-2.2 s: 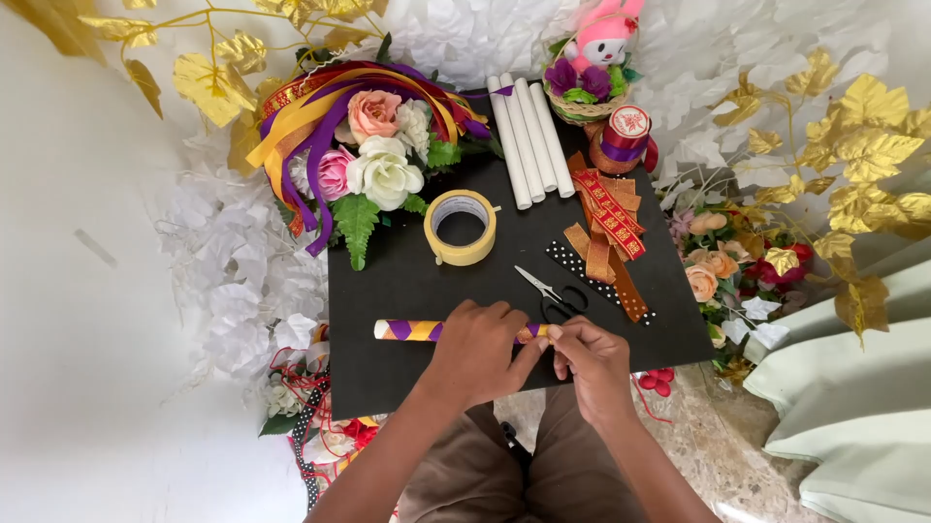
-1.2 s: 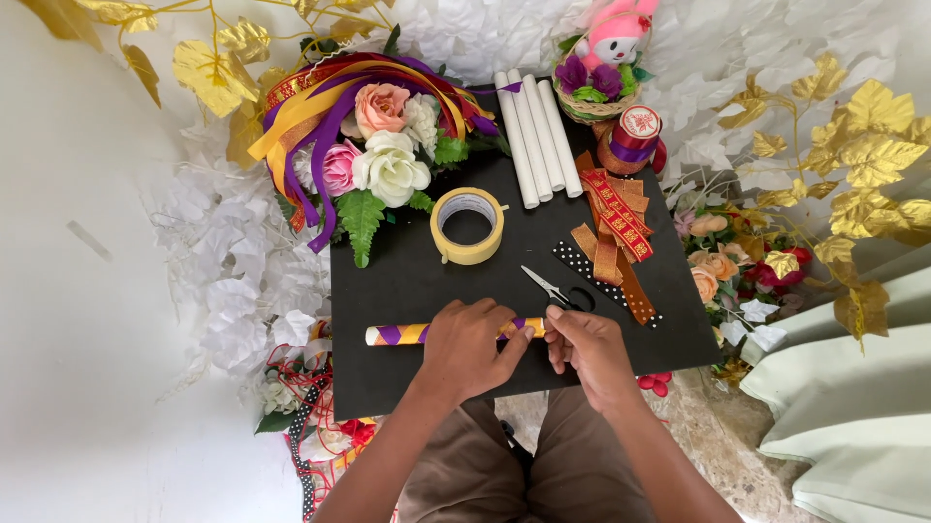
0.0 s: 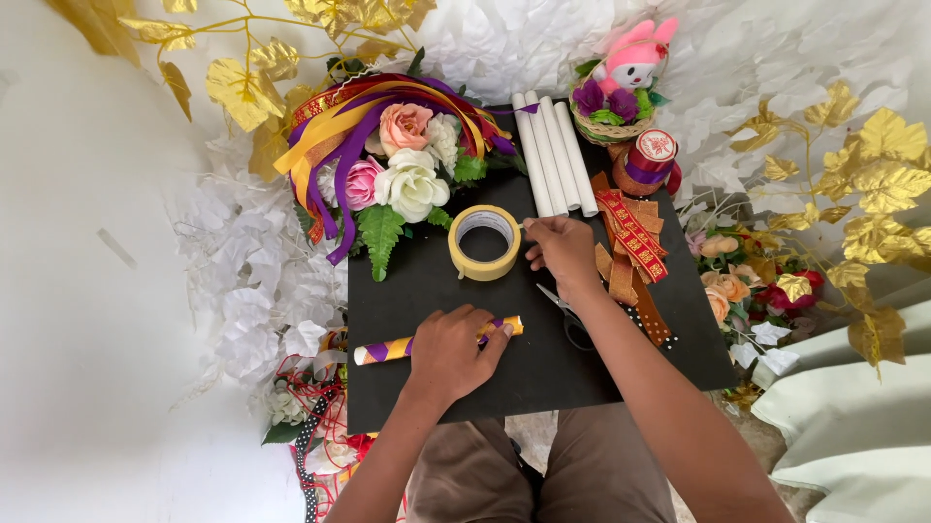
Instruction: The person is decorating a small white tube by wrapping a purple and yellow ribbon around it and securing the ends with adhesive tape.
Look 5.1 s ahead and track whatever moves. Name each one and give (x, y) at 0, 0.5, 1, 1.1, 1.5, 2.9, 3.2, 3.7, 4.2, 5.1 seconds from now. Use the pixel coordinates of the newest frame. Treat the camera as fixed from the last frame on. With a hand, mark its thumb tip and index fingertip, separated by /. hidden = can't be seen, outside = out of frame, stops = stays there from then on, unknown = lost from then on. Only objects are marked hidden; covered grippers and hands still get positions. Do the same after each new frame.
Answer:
small sliver of masking tape: (522, 225) (520, 224) (521, 224) (522, 225) (522, 226) (517, 285) (515, 290) (514, 289) (517, 306) (510, 312)
right hand: (526, 223)/(527, 228) (524, 222)/(522, 225) (526, 222)/(522, 225) (527, 222)/(523, 225) (528, 225)/(523, 226) (520, 321)/(518, 288) (519, 322)/(516, 292) (519, 321)/(516, 293) (524, 309)/(523, 309) (512, 313)/(516, 316)

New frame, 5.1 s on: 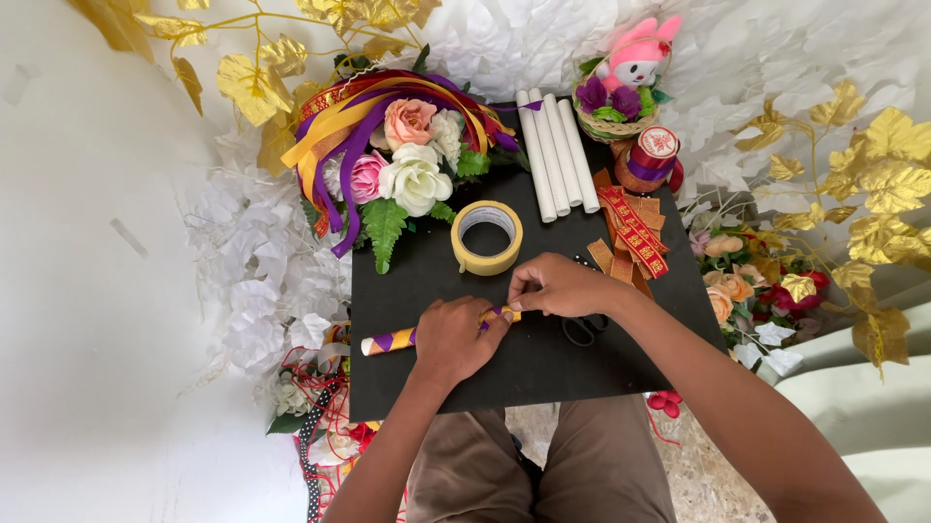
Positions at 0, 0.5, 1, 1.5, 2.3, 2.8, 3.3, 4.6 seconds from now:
purple and yellow ribbon-wrapped tube: (441, 330) (440, 330) (442, 330) (445, 329) (457, 327) (460, 328) (480, 335) (512, 311)
left hand: (503, 314)/(493, 315) (504, 314)/(493, 321) (501, 316)/(492, 321) (511, 320)/(498, 312) (523, 306)/(512, 306) (526, 305)/(517, 307) (524, 290)/(529, 302) (471, 276)/(474, 283)
right hand: (513, 307)/(517, 310) (512, 306)/(513, 305) (510, 312)/(499, 298) (516, 308)/(507, 301) (532, 297)/(522, 279) (537, 305)/(527, 293) (533, 335)/(529, 288) (557, 349)/(541, 310)

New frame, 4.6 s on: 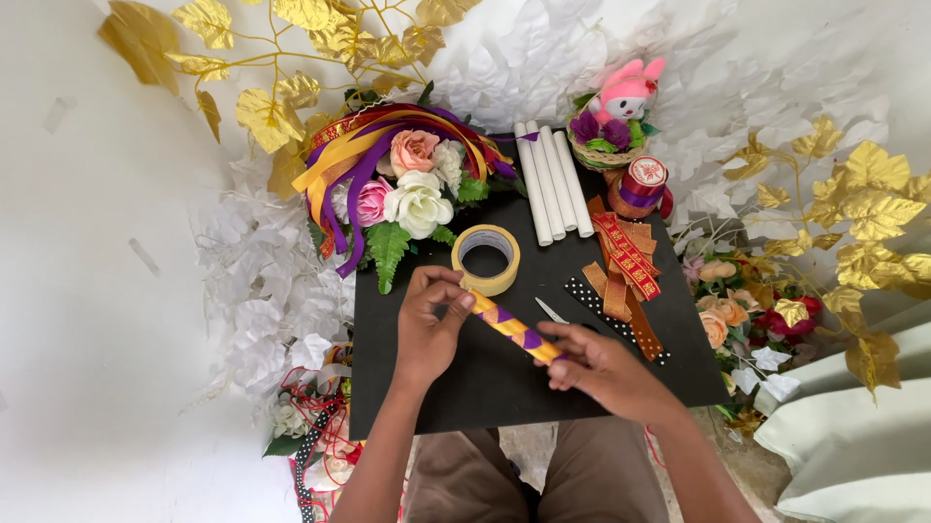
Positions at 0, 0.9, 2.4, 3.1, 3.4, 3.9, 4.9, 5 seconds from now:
purple and yellow ribbon-wrapped tube: (511, 328) (505, 304) (505, 312) (515, 316) (513, 320) (483, 330) (477, 338) (476, 339)
left hand: (471, 294)/(474, 301) (418, 299)/(426, 324) (417, 316)/(425, 319) (424, 318)/(438, 342) (423, 320)/(437, 342) (397, 328)/(413, 343) (404, 338)/(406, 349) (403, 337)/(407, 347)
right hand: (554, 366)/(538, 329) (601, 312)/(597, 300) (594, 324)/(593, 307) (600, 317)/(605, 316) (599, 319)/(600, 322) (567, 329)/(562, 332) (572, 346)/(577, 318) (572, 348)/(579, 321)

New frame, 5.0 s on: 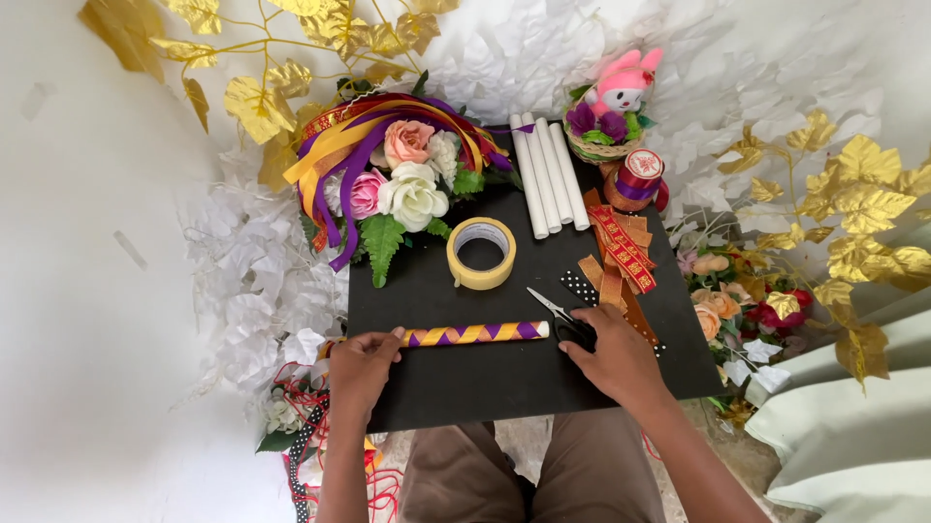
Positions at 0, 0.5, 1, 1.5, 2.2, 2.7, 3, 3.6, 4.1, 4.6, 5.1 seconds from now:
roll of yellow masking tape: (480, 253) (480, 253) (480, 252) (520, 280) (530, 267) (527, 267) (527, 266) (528, 269) (545, 267) stops
black-handled scissors: (561, 314) (579, 335) (579, 335) (579, 335) (579, 335) (579, 335) (579, 335) (579, 335) (579, 335) (588, 320) (598, 330)
left hand: (398, 332)/(401, 342) (395, 330)/(393, 343) (385, 333)/(376, 332) (433, 316)/(429, 313) (499, 272)/(495, 295) (492, 274)/(492, 287) (489, 272)/(489, 285) (487, 269)/(487, 284) (492, 267)/(500, 280) (494, 268)/(502, 280) (492, 268)/(496, 290)
right hand: (568, 342)/(575, 315) (546, 283)/(563, 269) (489, 229)/(491, 220) (547, 272)/(555, 250) (558, 274)/(565, 242) (558, 275)/(560, 250) (559, 274)/(560, 250) (558, 275)/(555, 246) (560, 290)/(577, 226) (594, 349)/(608, 338) (600, 357)/(596, 352)

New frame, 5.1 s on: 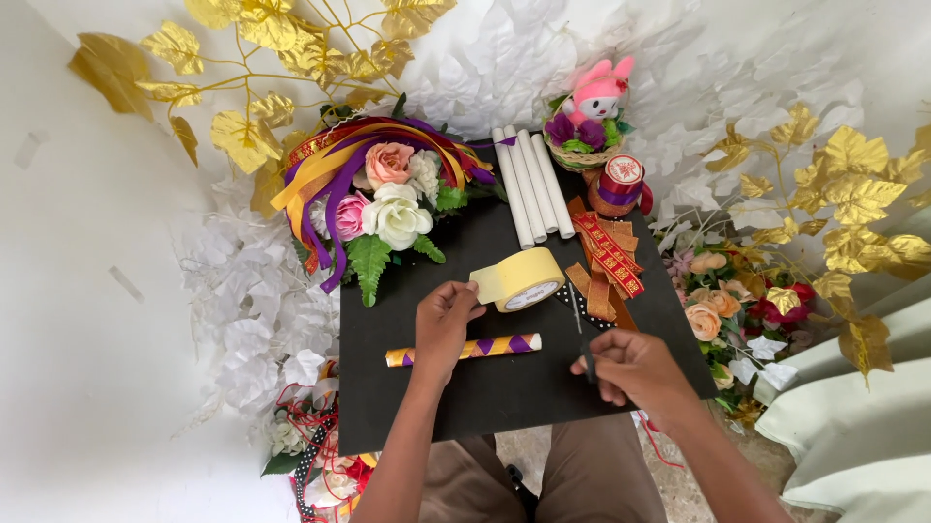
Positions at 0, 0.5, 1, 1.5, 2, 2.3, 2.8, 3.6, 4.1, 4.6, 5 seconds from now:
black-handled scissors: (583, 340) (515, 343) (505, 333) (504, 327) (505, 329) (506, 329) (508, 327) (504, 315) stops
right hand: (588, 367)/(583, 362) (518, 349)/(524, 374) (502, 331)/(516, 360) (502, 329)/(507, 354) (499, 335)/(507, 354) (499, 334)/(506, 355) (503, 333)/(507, 353) (500, 320)/(504, 342) stops

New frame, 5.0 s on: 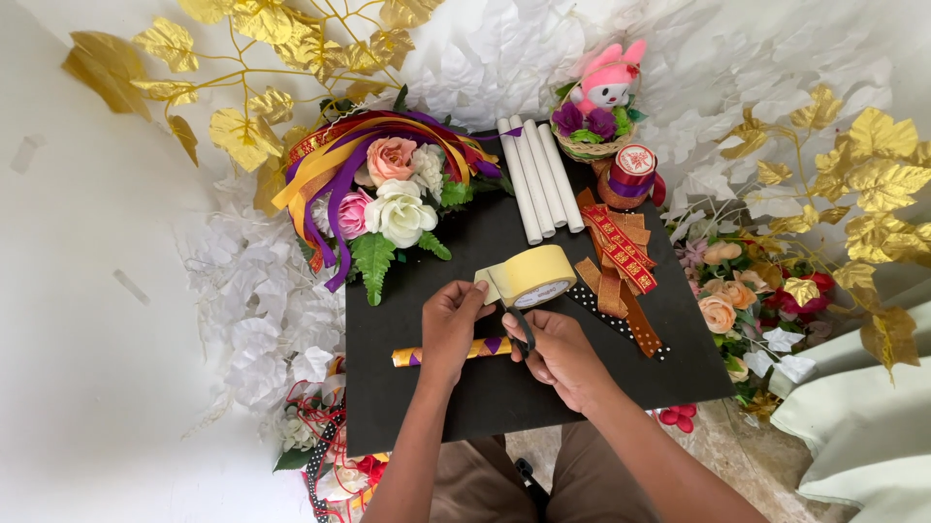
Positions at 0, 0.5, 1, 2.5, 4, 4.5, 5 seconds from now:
roll of yellow masking tape: (537, 276) (537, 276) (537, 275) (540, 274) (490, 251) (480, 253) (480, 253)
black-handled scissors: (512, 311) (512, 311) (510, 307) (506, 302) (572, 291) (572, 292) hidden
wide strip of masking tape: hidden hidden hidden (481, 285) (424, 248) (416, 261) (491, 265)
left hand: (484, 283)/(489, 296) (484, 283)/(489, 295) (482, 283)/(488, 297) (475, 283)/(482, 300) (467, 256)/(424, 257) (452, 270)/(419, 272) (503, 294)/(497, 275)
right hand: (504, 316)/(512, 337) (504, 318)/(514, 336) (505, 312)/(512, 336) (498, 309)/(510, 330) (579, 312)/(594, 298) (578, 295)/(594, 287) (510, 278)/(507, 274)

